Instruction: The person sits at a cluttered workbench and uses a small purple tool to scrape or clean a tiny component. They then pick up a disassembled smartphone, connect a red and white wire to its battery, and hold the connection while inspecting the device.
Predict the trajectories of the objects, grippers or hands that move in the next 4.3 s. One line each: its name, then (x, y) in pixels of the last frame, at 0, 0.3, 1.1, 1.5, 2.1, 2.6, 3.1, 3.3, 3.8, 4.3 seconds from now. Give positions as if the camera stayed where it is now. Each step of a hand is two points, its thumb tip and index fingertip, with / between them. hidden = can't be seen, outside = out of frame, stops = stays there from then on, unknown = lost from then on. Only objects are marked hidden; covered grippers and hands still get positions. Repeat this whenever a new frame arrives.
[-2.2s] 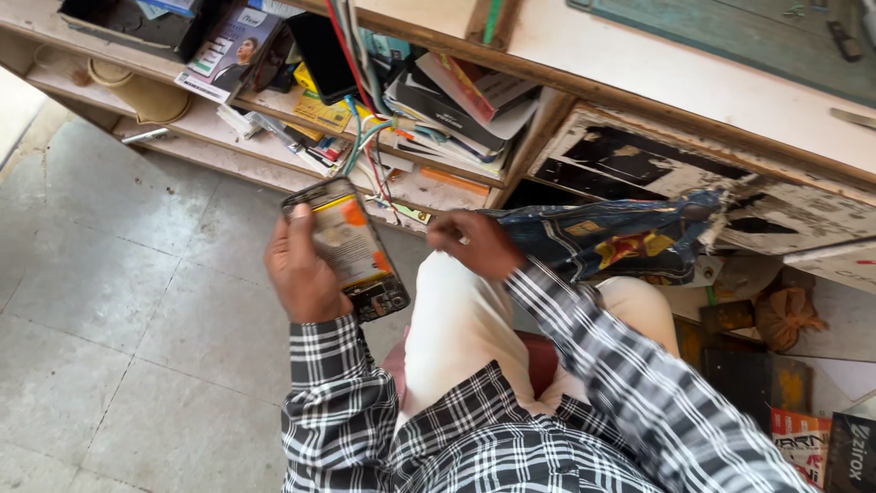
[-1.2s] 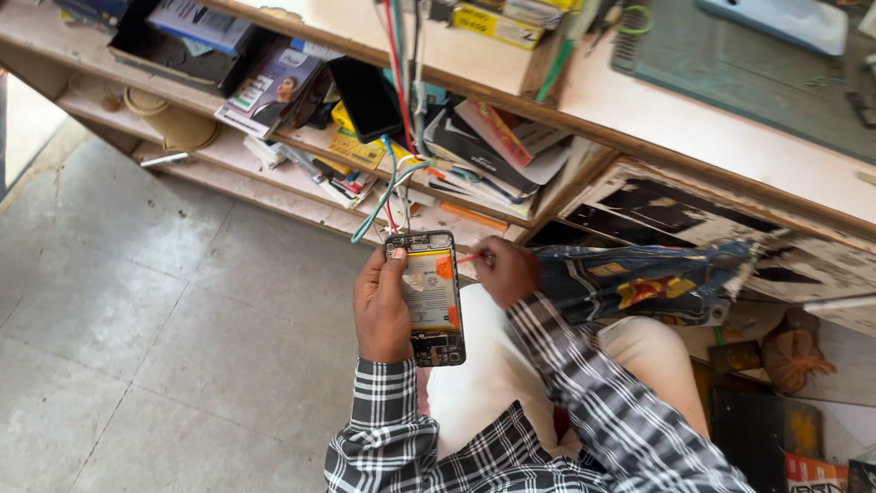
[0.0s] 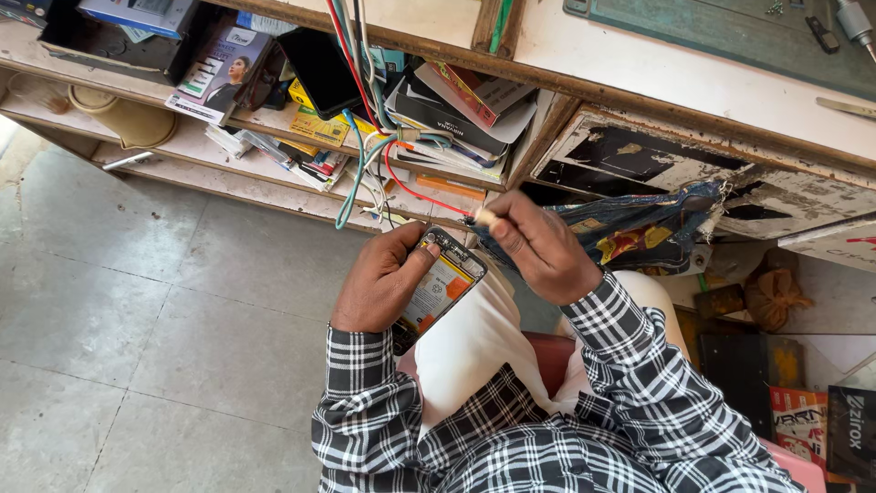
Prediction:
opened smartphone with exposed battery: (434, 288) (435, 286) (444, 298) (445, 296) (441, 276) (445, 270) (454, 272) (458, 270) (467, 280) (478, 289)
red charging cable with white plug: (422, 196) (434, 197) (440, 195) (442, 198) (436, 188) (436, 188) (436, 188) (436, 188) (450, 189) (454, 190)
left hand: (436, 246)/(439, 247) (439, 247)/(442, 247) (451, 264)/(435, 268) (449, 262)/(436, 266) (431, 226)/(422, 245) (433, 221)/(427, 240) (439, 225)/(431, 243) (444, 227)/(433, 245) (460, 232)/(456, 245) (477, 237)/(481, 249)
right hand: (493, 227)/(485, 220) (491, 251)/(479, 234) (496, 269)/(487, 260) (498, 267)/(482, 257) (579, 185)/(576, 171) (648, 143)/(674, 106) (652, 142)/(675, 102) (653, 147)/(666, 119) (519, 216)/(484, 212) (539, 209)/(497, 229)

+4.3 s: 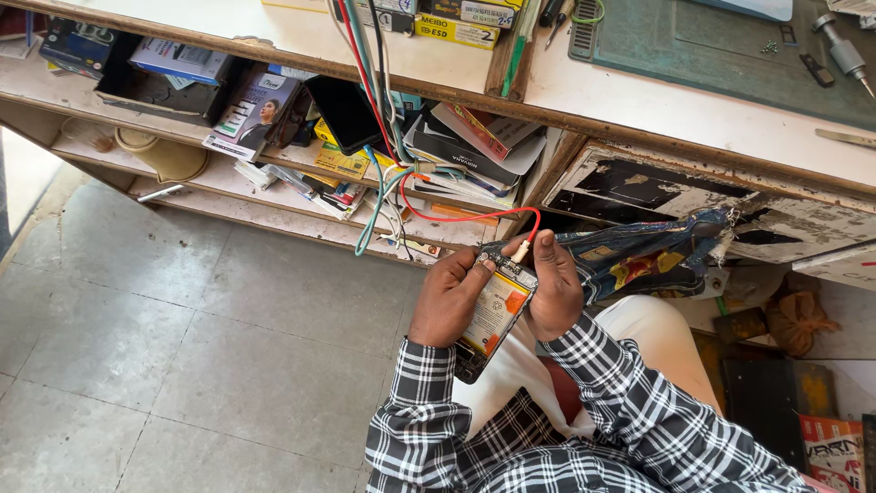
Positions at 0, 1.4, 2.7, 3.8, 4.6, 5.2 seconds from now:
left hand: (491, 262)/(495, 274) (496, 264)/(507, 260) (494, 259)/(500, 265) (506, 267)/(517, 262) (504, 269)/(509, 265) (505, 268)/(509, 268)
right hand: (552, 235)/(511, 254) (555, 239)/(506, 242) (569, 220)/(513, 244) (580, 227)/(535, 259) stops

